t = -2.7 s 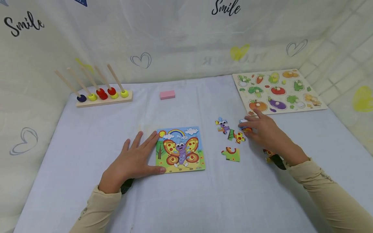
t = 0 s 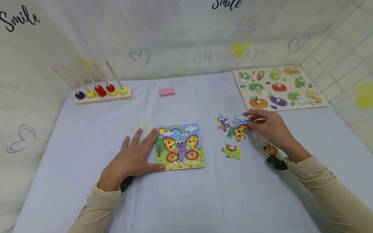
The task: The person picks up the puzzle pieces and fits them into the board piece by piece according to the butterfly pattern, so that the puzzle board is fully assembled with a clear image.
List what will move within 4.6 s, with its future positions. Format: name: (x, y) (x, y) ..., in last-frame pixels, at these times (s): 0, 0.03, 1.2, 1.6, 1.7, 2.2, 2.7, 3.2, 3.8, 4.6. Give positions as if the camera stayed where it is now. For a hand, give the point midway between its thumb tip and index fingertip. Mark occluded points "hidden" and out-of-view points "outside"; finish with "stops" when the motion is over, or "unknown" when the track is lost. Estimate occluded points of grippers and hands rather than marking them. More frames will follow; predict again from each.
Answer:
cloud and wing puzzle piece: (242, 123) (241, 123) (213, 132) (201, 131) (198, 131) (192, 131) stops
right hand: (250, 119) (250, 119) (223, 129) (210, 128) (207, 127) (200, 127) (198, 128) stops

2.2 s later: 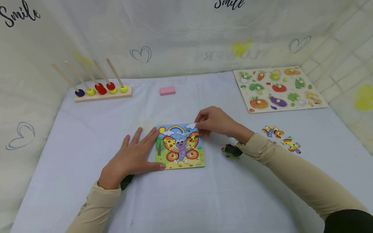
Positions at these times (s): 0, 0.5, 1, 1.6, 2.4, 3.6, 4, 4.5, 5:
right hand: (200, 126) (198, 127) (198, 127) (197, 128) (196, 126) (228, 103) (237, 112) (242, 123) (242, 129)

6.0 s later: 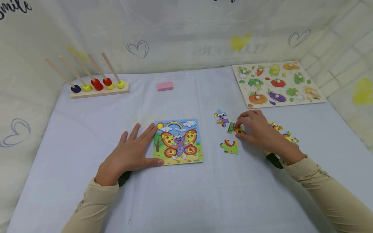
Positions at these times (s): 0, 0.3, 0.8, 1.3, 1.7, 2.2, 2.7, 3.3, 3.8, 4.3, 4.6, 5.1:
tree and wing puzzle piece: (235, 129) (236, 129) (237, 128) (237, 128) (237, 127) (235, 128) (230, 127) (215, 133) (201, 137) (183, 140) (172, 140) (163, 141)
right hand: (242, 134) (241, 133) (240, 130) (240, 130) (239, 129) (239, 127) (237, 126) (224, 128) (211, 133) (191, 137) (182, 136) (173, 135)

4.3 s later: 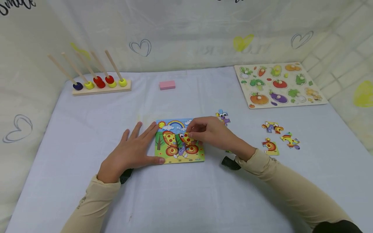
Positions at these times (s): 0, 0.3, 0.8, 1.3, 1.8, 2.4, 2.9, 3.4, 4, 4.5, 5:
tree and wing puzzle piece: (184, 139) (174, 139) (165, 139) stops
right hand: (192, 136) (184, 135) (174, 134) (174, 134) (173, 136) (172, 136) (171, 136) (172, 131) (184, 122) (207, 108) (226, 103)

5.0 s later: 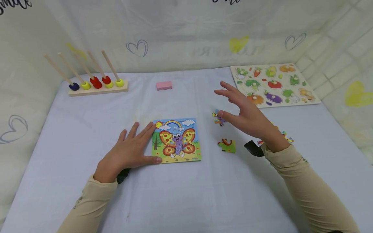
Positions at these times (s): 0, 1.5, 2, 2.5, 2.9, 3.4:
right hand: (222, 103) (224, 116) stops

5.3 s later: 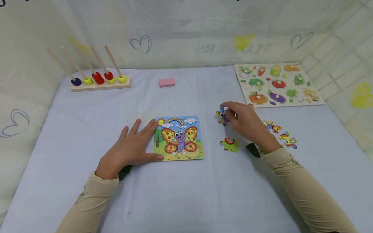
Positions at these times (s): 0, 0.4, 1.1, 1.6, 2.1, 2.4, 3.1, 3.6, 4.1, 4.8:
butterfly face puzzle piece: (222, 116) (219, 119) (203, 127) (189, 134) (181, 137) stops
right hand: (228, 110) (227, 114) (212, 123) (198, 128) (187, 129) (184, 130) stops

